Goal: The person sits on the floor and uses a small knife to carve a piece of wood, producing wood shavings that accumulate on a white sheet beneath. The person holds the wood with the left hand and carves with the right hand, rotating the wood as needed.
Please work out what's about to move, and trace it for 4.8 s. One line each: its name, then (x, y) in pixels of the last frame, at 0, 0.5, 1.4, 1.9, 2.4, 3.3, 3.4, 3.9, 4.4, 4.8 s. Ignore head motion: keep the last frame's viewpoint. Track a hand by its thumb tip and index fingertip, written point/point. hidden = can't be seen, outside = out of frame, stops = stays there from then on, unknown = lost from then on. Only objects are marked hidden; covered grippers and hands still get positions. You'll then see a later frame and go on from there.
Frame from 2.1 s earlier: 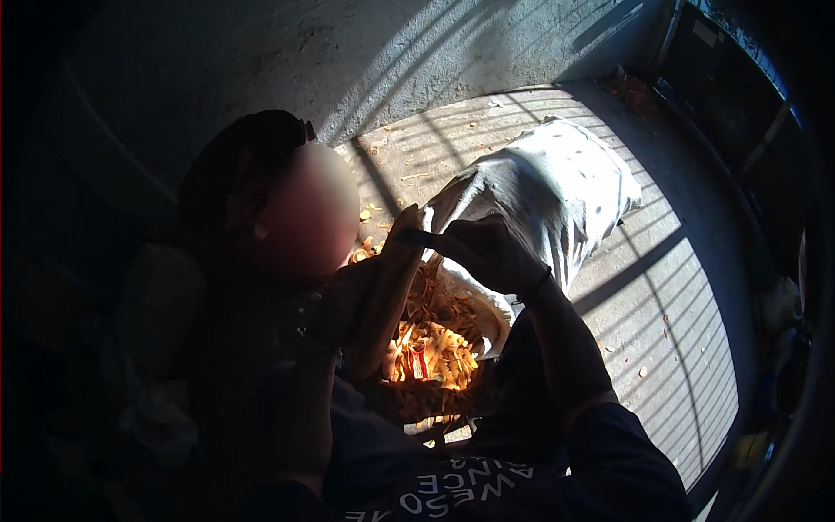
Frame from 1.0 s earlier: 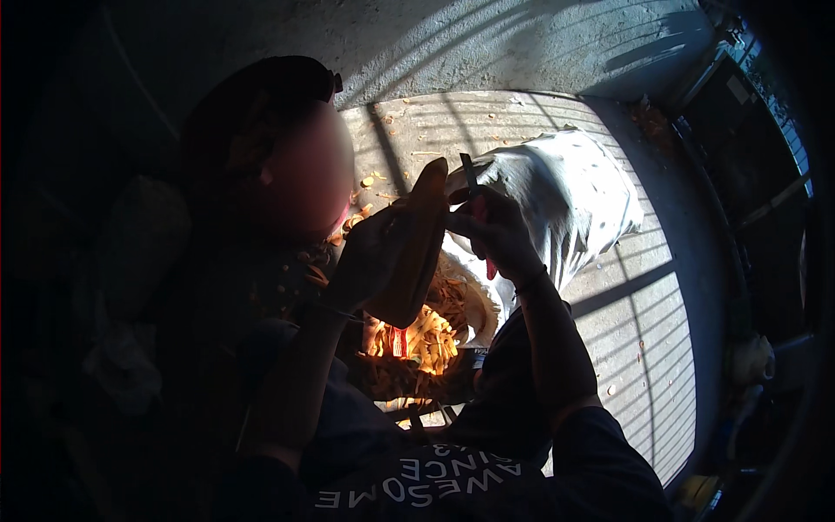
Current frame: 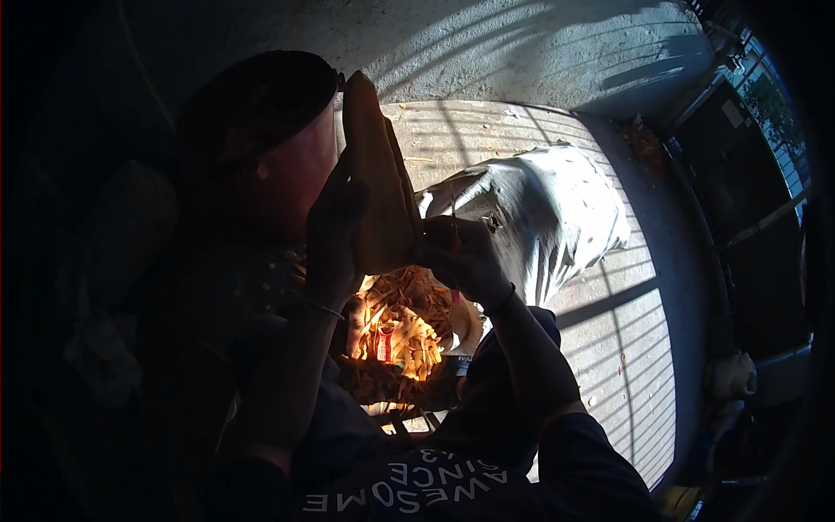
long tapered orange-brown piece of wood: (380, 183) (372, 217) (382, 214) (387, 214) (381, 199) (402, 201) (407, 202) (409, 205) (416, 208) (437, 234)
utility knife with pink-red handle: (455, 241) (481, 223) (464, 217) (463, 218) (447, 268) (463, 267) (467, 257) (465, 277) (474, 265) (498, 244)
left hand: (363, 183)/(359, 158) (342, 193)/(358, 182) (358, 194)/(379, 185) (363, 198)/(386, 190) (355, 188)/(390, 181) (374, 184)/(414, 177) (380, 190)/(417, 185) (380, 188)/(415, 184) (388, 194)/(422, 192) (410, 210)/(437, 209)
right hand: (414, 253)/(410, 235) (469, 206)/(461, 212) (455, 222)/(445, 222) (450, 224)/(449, 225) (436, 280)/(437, 272) (450, 277)/(450, 269) (453, 269)/(455, 260) (449, 290)/(454, 279) (455, 275)/(456, 267) (481, 251)/(480, 241)

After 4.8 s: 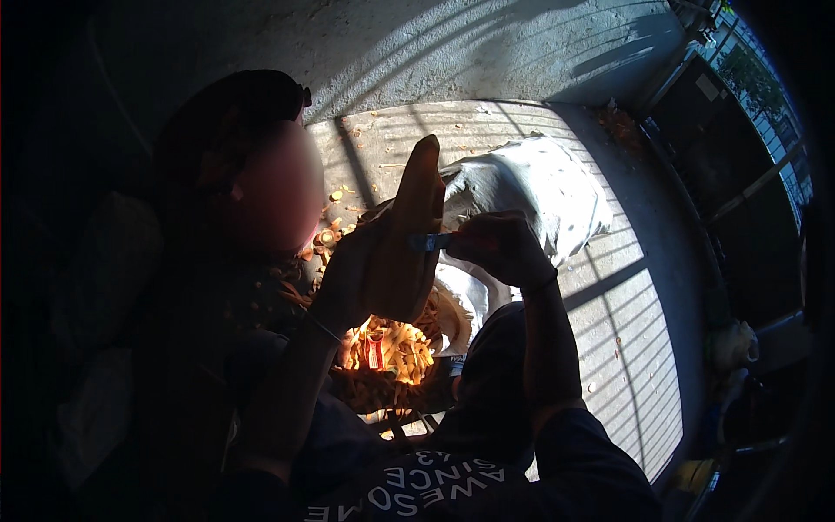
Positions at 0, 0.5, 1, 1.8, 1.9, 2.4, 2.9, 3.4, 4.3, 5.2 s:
long tapered orange-brown piece of wood: (408, 238) (420, 249) (411, 249) (388, 218) (381, 215) (384, 217) (386, 221) (392, 225) (393, 225) (405, 246)
utility knife with pink-red handle: (468, 241) (494, 207) (493, 201) (462, 217) (462, 215) (447, 265) (453, 256) (460, 252) (460, 252) (488, 223)
left hand: (379, 217)/(406, 214) (395, 225)/(421, 226) (388, 229)/(411, 232) (358, 205)/(383, 205) (351, 202)/(381, 200) (361, 199)/(398, 196) (356, 206)/(388, 202) (355, 210)/(382, 208) (358, 210)/(386, 209) (383, 223)/(417, 230)
right hand: (452, 250)/(450, 241) (477, 205)/(475, 207) (479, 196)/(477, 203) (430, 227)/(431, 234) (434, 226)/(435, 233) (421, 270)/(440, 266) (426, 262)/(440, 261) (432, 256)/(449, 259) (430, 255)/(448, 258) (475, 233)/(447, 210)

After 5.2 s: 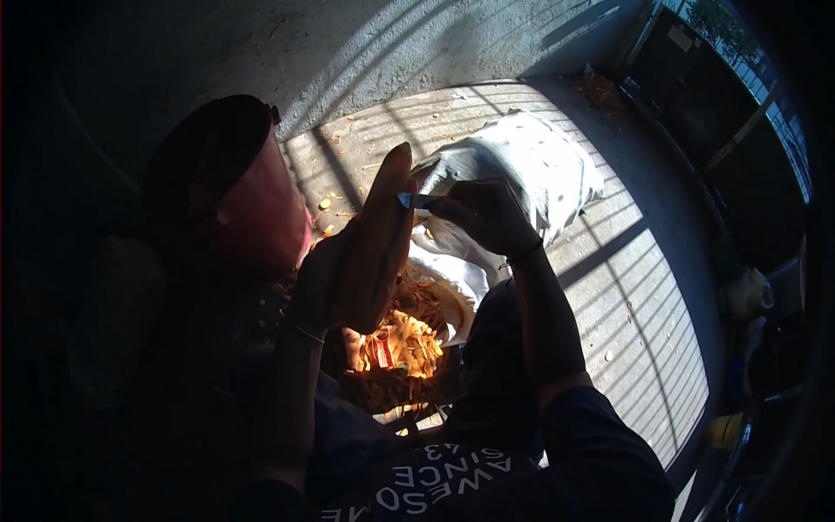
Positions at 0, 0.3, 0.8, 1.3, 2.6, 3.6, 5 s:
long tapered orange-brown piece of wood: (377, 243) (370, 235) (361, 219) (334, 195) (352, 261) (358, 264) (345, 250)
utility knife with pink-red handle: (455, 206) (462, 186) (441, 192) (429, 207) (386, 244) (396, 240) (383, 261)
left hand: (353, 224)/(387, 224) (341, 220)/(372, 218) (330, 216)/(351, 208) (286, 214)/(322, 188) (302, 194)/(352, 199) (331, 193)/(363, 208) (302, 187)/(345, 196)
right hand: (445, 218)/(410, 200) (444, 182)/(448, 195) (411, 201)/(412, 203) (401, 213)/(400, 208) (386, 255)/(370, 241) (403, 248)/(383, 239) (371, 269)/(358, 256)

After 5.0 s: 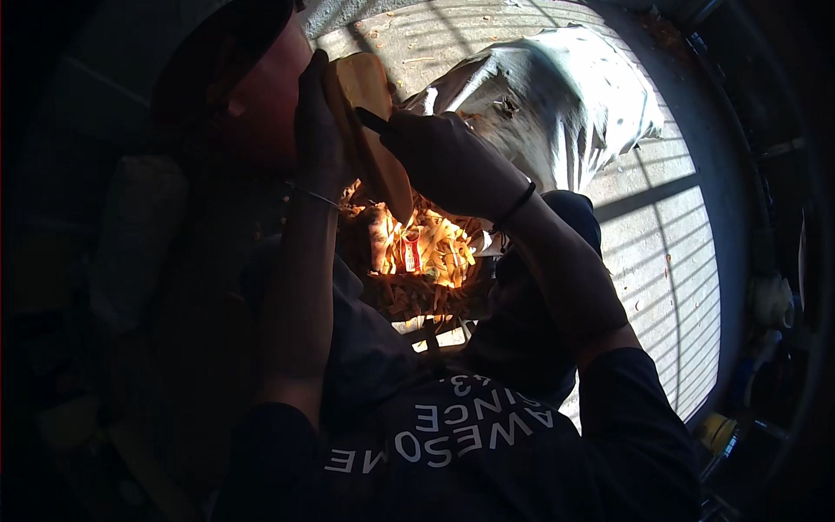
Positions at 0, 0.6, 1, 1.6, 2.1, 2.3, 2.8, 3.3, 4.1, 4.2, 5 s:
long tapered orange-brown piece of wood: (369, 130) (343, 122) (330, 114) (327, 110) (320, 112) (315, 112) (292, 114) (316, 106) (426, 100) (425, 111) (421, 93)
utility knife with pink-red handle: (415, 144) (407, 158) (408, 161) (419, 166) (427, 172) (430, 192) (430, 161) (439, 141) (527, 94) (524, 92) (510, 93)
left hand: (317, 58)/(372, 69) (274, 61)/(342, 59) (255, 63)/(328, 59) (240, 70)/(317, 57) (235, 67)/(287, 45) (214, 83)/(265, 52) (214, 104)/(249, 66) (229, 99)/(273, 54) (344, 71)/(405, 80) (359, 89)/(405, 96) (377, 104)/(424, 92)
right hand: (399, 152)/(384, 137) (390, 165)/(372, 152) (399, 175)/(387, 163) (412, 180)/(398, 166) (414, 190)/(405, 173) (420, 194)/(413, 183) (405, 137)/(399, 139) (405, 155)/(400, 141) (521, 63)/(507, 69) (518, 70)/(506, 67) (497, 64)/(485, 64)

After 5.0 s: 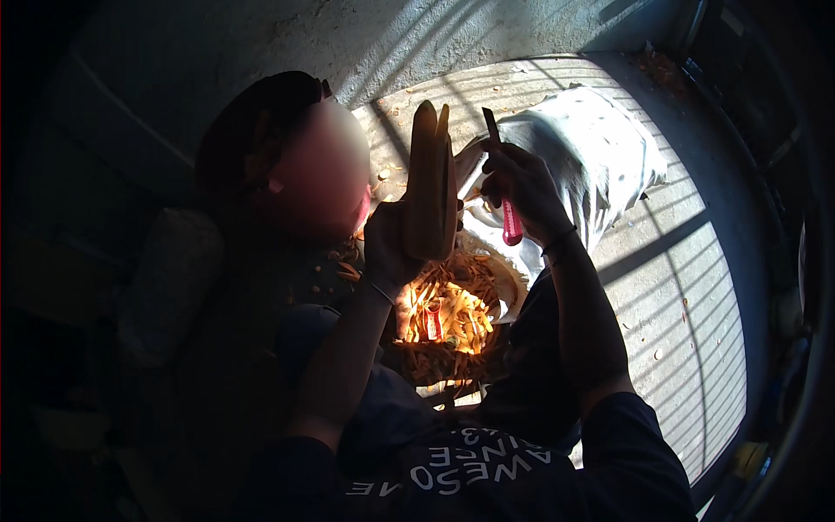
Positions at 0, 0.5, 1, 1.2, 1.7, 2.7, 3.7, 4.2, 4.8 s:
long tapered orange-brown piece of wood: (429, 185) (422, 193) (418, 204) (428, 208) (410, 215) (410, 222) (412, 218) (408, 214) (420, 228)
utility knife with pink-red handle: (502, 179) (498, 183) (492, 178) (495, 178) (487, 178) (457, 256) (459, 253) stops
left hand: (394, 196)/(432, 184) (386, 196)/(410, 188) (391, 214)/(403, 199) (397, 212)/(410, 199) (386, 202)/(409, 204) (388, 205)/(405, 203) (391, 203)/(404, 200) (391, 203)/(398, 201) (401, 216)/(413, 216)
right hand: (489, 155)/(481, 155) (471, 162)/(471, 157) (462, 171)/(470, 176) (463, 171)/(471, 175) (475, 168)/(469, 168) (432, 276)/(449, 265) (430, 272)/(457, 264) (431, 270)/(461, 263) (430, 281)/(456, 264)

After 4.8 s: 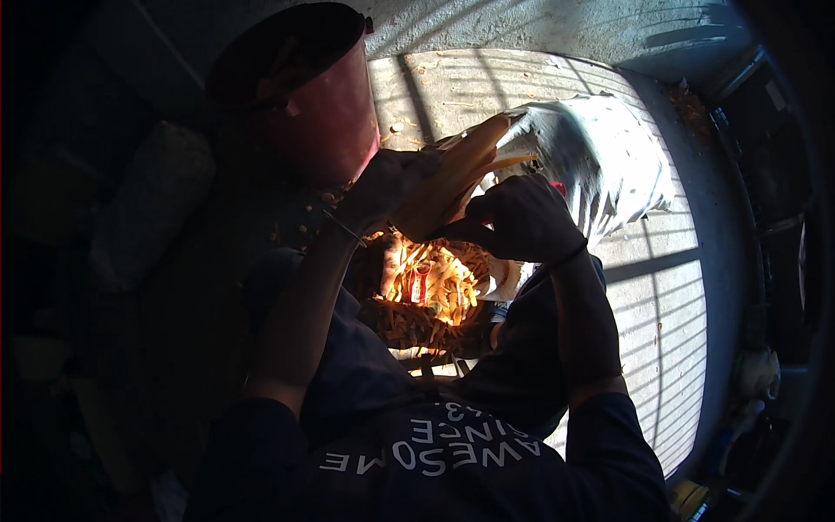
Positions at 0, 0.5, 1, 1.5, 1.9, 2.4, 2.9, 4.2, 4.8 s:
long tapered orange-brown piece of wood: (450, 180) (456, 189) (454, 201) (456, 209) (454, 204) (457, 202) (455, 212) (445, 149) (455, 191)
utility knife with pink-red handle: (497, 214) (496, 218) (495, 224) (509, 218) (507, 216) (514, 213) (533, 201) (517, 168) (504, 189)
left hand: (435, 162)/(444, 166) (445, 177)/(453, 175) (446, 184)/(454, 185) (449, 188)/(457, 192) (446, 186)/(454, 187) (451, 187)/(457, 184) (450, 197)/(455, 192) (451, 165)/(447, 133) (431, 154)/(449, 154)
right hand: (457, 235)/(484, 224) (460, 240)/(477, 226) (469, 244)/(474, 230) (480, 235)/(499, 227) (474, 236)/(498, 225) (479, 231)/(507, 222) (503, 215)/(524, 205) (487, 175)/(489, 152) (467, 177)/(478, 158)

